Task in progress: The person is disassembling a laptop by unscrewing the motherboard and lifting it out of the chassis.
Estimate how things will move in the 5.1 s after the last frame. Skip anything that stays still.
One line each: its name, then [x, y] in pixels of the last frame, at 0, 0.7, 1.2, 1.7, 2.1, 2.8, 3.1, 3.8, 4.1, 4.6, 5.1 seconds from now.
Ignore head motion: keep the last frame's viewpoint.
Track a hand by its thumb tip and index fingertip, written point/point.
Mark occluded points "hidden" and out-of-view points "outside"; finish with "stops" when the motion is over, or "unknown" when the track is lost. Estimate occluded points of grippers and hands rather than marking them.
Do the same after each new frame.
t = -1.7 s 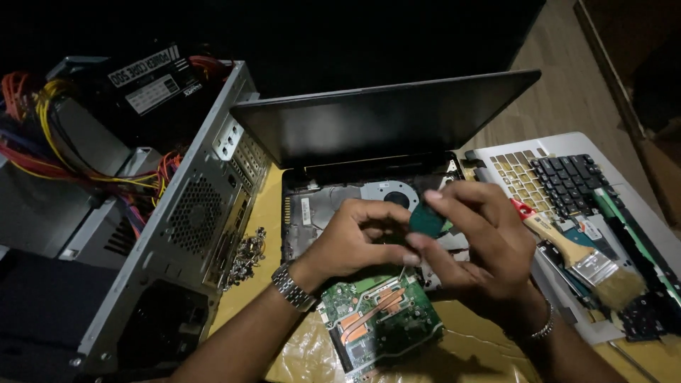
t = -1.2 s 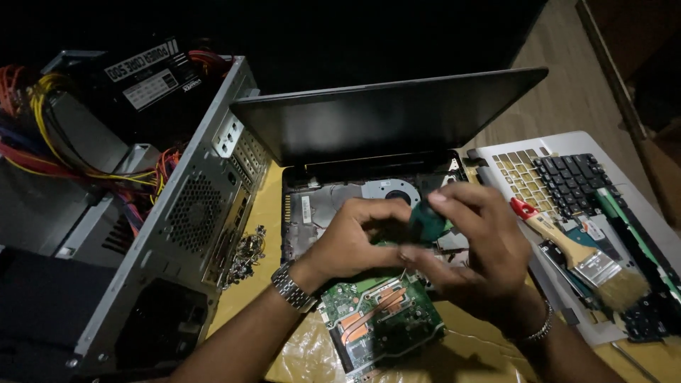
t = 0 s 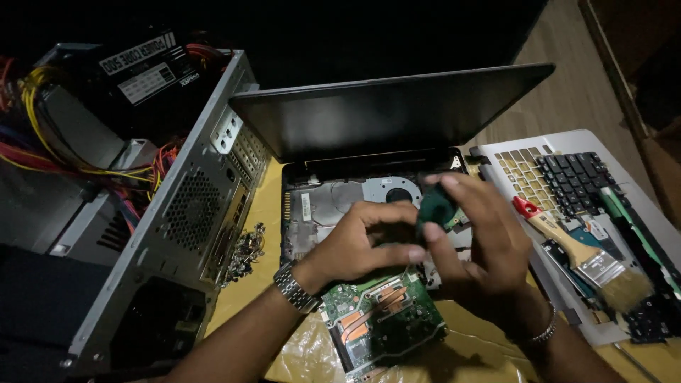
green-handled screwdriver: [432, 216] [429, 225] [434, 228] [439, 229] [444, 231] [443, 232] [441, 231] [438, 227] [425, 216] [403, 195] [399, 195]
left hand: [422, 258]/[433, 239] [422, 265]/[428, 232] [422, 262]/[414, 233] [421, 264]/[432, 226] [423, 263]/[435, 233] [422, 260]/[430, 236] [423, 260]/[430, 244] [424, 261]/[431, 236] [417, 244]/[425, 219] [403, 223]/[413, 211] [401, 214]/[407, 199]
right hand: [433, 225]/[446, 184] [425, 239]/[445, 196] [440, 239]/[447, 200] [435, 235]/[454, 196] [446, 238]/[455, 194] [446, 242]/[454, 194] [448, 243]/[449, 193] [442, 239]/[457, 183] [462, 232]/[474, 180] [423, 294]/[442, 287] [407, 282]/[408, 284]

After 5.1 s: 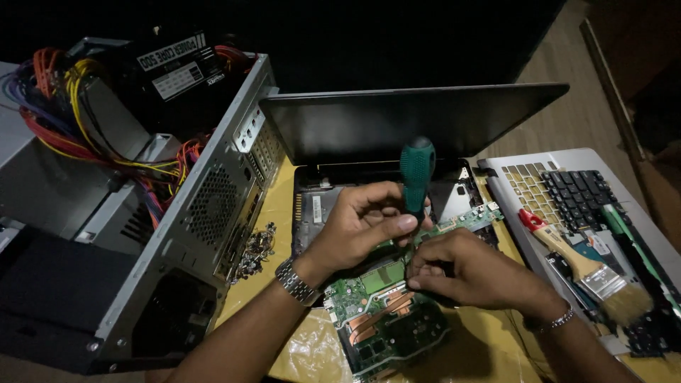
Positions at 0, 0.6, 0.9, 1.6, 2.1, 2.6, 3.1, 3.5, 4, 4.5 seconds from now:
green-handled screwdriver: [415, 200] [432, 218] [436, 224] [448, 218] [490, 240] [481, 251] [478, 257] [478, 258] [465, 268] [469, 278]
left hand: [417, 218]/[422, 205] [429, 243]/[441, 227] [433, 248]/[444, 234] [428, 249]/[433, 224] [408, 296]/[426, 265] [406, 289]/[427, 259] stops
right hand: [416, 285]/[416, 287] [552, 328]/[546, 324] [573, 361]/[568, 374] [428, 240]/[439, 200] [478, 264]/[512, 212] [466, 268]/[494, 226] [462, 273]/[496, 234] [463, 274]/[496, 235] [433, 279]/[487, 243] [439, 297]/[467, 250]

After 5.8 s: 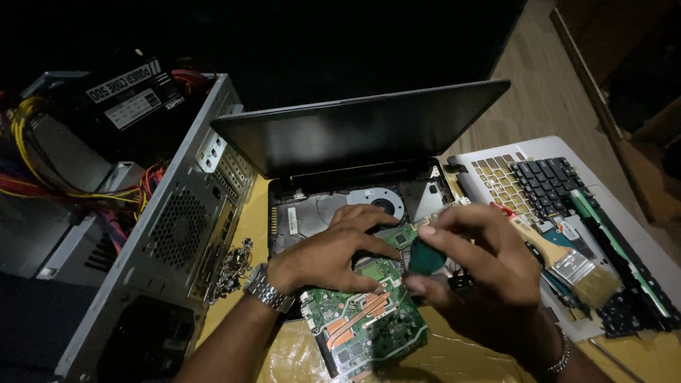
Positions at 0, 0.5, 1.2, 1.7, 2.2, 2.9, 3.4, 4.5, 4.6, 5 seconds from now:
left hand: [381, 294]/[402, 262] [404, 295]/[431, 276] [416, 299]/[427, 275] [417, 299]/[424, 274] [419, 300]/[425, 276] [421, 294]/[411, 277] [422, 301]/[424, 270] [423, 305]/[423, 278] [424, 300]/[419, 278] [425, 301]/[406, 284]
right hand: [410, 277]/[429, 232] [405, 283]/[428, 240] [434, 273]/[432, 233] [437, 273]/[433, 233] [434, 278]/[435, 237] [404, 283]/[433, 225] [420, 270]/[439, 220] [421, 271]/[442, 218] [432, 270]/[434, 220] [412, 292]/[433, 240]

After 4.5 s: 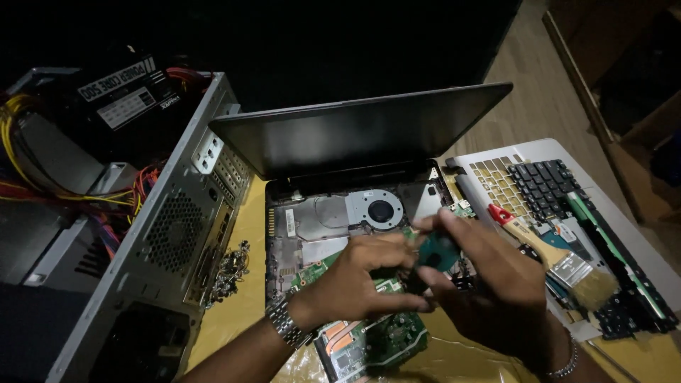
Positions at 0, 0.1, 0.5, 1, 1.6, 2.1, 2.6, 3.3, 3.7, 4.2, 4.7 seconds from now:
green-handled screwdriver: [432, 256] [430, 260] [426, 268] [448, 259] [502, 251] outside outside [638, 229] [478, 238] [406, 226] [409, 249]
green laptop motherboard: [362, 323] [362, 323] [362, 323] [362, 323] [362, 323] [362, 323] [362, 323] [397, 306] [373, 304] [366, 315] [367, 306]
left hand: [427, 308]/[426, 281] [428, 303]/[421, 280] [429, 304]/[409, 286] [410, 293]/[415, 284] [420, 297]/[406, 294] [518, 360]/[496, 351] [556, 358]/[531, 359] [371, 343]/[365, 257] outside/[344, 277] [349, 309]/[377, 263] [358, 295]/[403, 268]
right hand: [425, 273]/[447, 220] [436, 272]/[438, 222] [415, 295]/[437, 242] [456, 274]/[465, 226] [511, 259]/[546, 225] [657, 248]/outside outside [575, 236]/outside [460, 243]/[522, 196] [395, 241]/[422, 194] [396, 260]/[434, 226]

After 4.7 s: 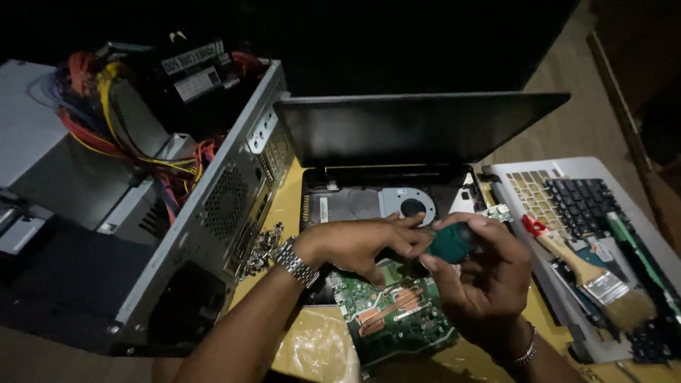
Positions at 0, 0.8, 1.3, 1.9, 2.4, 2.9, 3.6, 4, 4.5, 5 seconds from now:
green-handled screwdriver: [446, 247] [437, 252] [398, 240] [412, 247] [416, 247] [407, 254] [407, 269] [411, 257] [412, 257] [423, 237]
left hand: [382, 289]/[431, 267] [384, 291]/[421, 268] [385, 289]/[396, 273] [387, 292]/[406, 260] [393, 284]/[403, 277] [396, 282]/[397, 272] [395, 296]/[396, 269] [397, 290]/[412, 268] [402, 299]/[429, 259] [413, 267]/[429, 260]
right hand: [431, 256]/[475, 226] [410, 266]/[466, 230] [377, 256]/[414, 219] [418, 255]/[420, 215] [422, 253]/[432, 216] [416, 261]/[418, 239] [399, 288]/[418, 246] [425, 265]/[417, 231] [421, 283]/[414, 228] [434, 247]/[436, 201]

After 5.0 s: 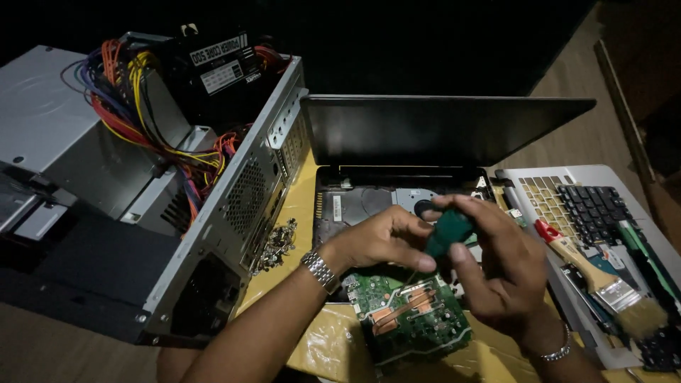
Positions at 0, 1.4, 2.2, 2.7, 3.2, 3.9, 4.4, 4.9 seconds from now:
left hand: [431, 267]/[446, 260] [424, 282]/[440, 261] [429, 272]/[440, 264] [423, 269]/[439, 263] [425, 283]/[438, 259] [428, 277]/[447, 253] [425, 284]/[422, 260] [424, 280]/[422, 258]
right hand: [455, 248]/[459, 201] [437, 263]/[450, 226] [458, 259]/[457, 223] [441, 256]/[452, 222] [429, 258]/[454, 224] [456, 260]/[457, 222] [454, 263]/[459, 230] [428, 262]/[463, 223]

